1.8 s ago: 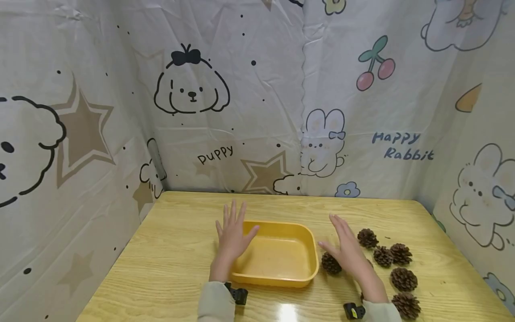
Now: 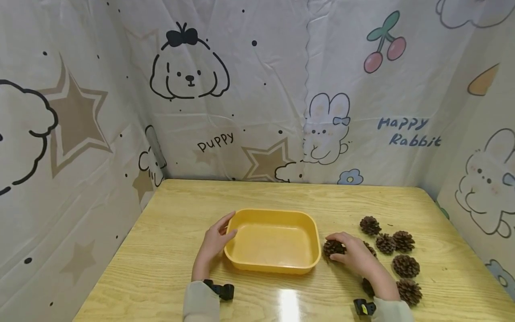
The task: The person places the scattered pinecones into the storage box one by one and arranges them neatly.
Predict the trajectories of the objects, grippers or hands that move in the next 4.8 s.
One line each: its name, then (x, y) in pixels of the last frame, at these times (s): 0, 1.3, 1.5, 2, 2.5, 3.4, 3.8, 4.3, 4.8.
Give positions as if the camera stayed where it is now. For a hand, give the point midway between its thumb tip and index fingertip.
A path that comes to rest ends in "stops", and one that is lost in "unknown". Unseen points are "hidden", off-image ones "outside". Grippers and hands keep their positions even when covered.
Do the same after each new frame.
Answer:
small round brown pinecone: (334, 250) (329, 231) (326, 230) (314, 229) (302, 229) (282, 230) (273, 231) (265, 230) (258, 229)
right hand: (325, 245) (324, 226) (321, 226) (309, 224) (298, 225) (279, 228) (269, 229) (261, 227) (254, 226)

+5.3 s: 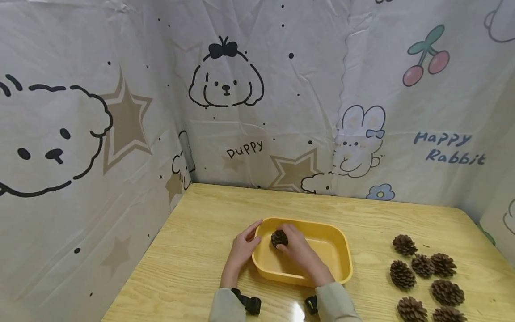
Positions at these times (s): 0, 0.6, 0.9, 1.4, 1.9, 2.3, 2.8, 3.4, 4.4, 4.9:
dark brown pinecone: (402, 275) (402, 275) (402, 275) (402, 275) (402, 275) (402, 275) (402, 273) (402, 272) (393, 258) (382, 253)
right hand: (276, 236) (273, 237) (273, 238) (276, 237) (298, 233) (328, 233) (371, 242) (390, 262) (388, 250) (379, 245)

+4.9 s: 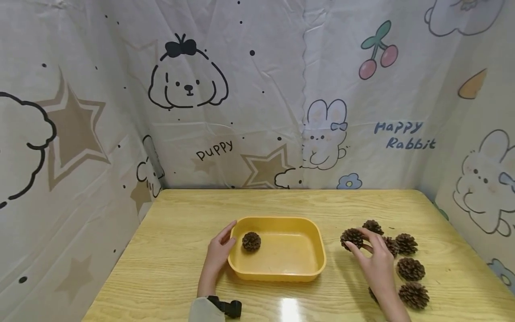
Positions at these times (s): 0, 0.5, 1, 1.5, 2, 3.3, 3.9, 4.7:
dark brown pinecone: (352, 240) (340, 235) (327, 233) (309, 233) (298, 233) (278, 234) (271, 237) (267, 238)
right hand: (349, 233) (337, 230) (324, 228) (307, 229) (295, 228) (272, 230) (265, 235) (261, 235)

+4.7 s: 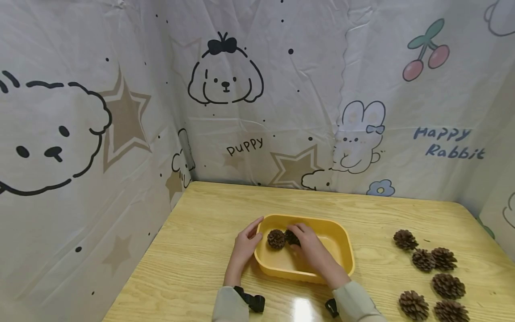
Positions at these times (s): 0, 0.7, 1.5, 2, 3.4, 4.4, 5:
brown pinecone with pale tips: (414, 305) (414, 305) (414, 305) (414, 305) (414, 305) (414, 299) (409, 287)
right hand: (287, 233) (289, 231) (313, 227) (338, 233) (402, 281) (404, 292) (399, 279)

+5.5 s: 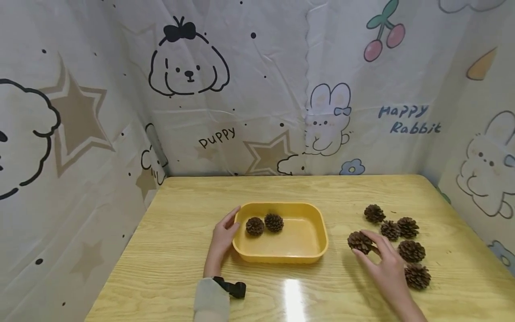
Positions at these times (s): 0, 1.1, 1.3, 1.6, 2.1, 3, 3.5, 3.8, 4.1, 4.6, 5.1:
brown pinecone with pale tips: (360, 242) (320, 222) (312, 221) (304, 219) (298, 220) (289, 224) stops
right hand: (354, 238) (316, 220) (307, 218) (299, 217) (293, 218) (283, 221) (280, 222) (281, 221) (280, 219) (291, 213) (315, 216)

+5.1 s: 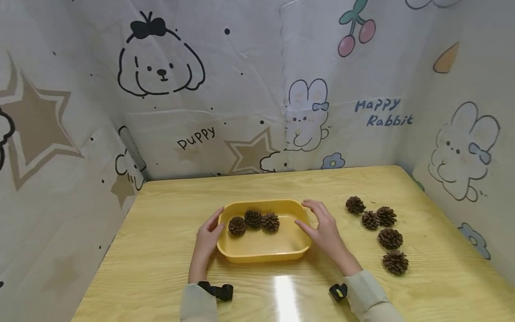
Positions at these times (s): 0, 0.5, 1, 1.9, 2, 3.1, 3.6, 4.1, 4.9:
large brown pinecone: (395, 262) (395, 262) (396, 262) (397, 261) (397, 261) (363, 238) (337, 225) (308, 216) (288, 217)
right hand: (298, 212) (327, 217) (369, 231) (389, 253) (389, 253) (358, 235) (335, 226) (306, 216) (284, 215)

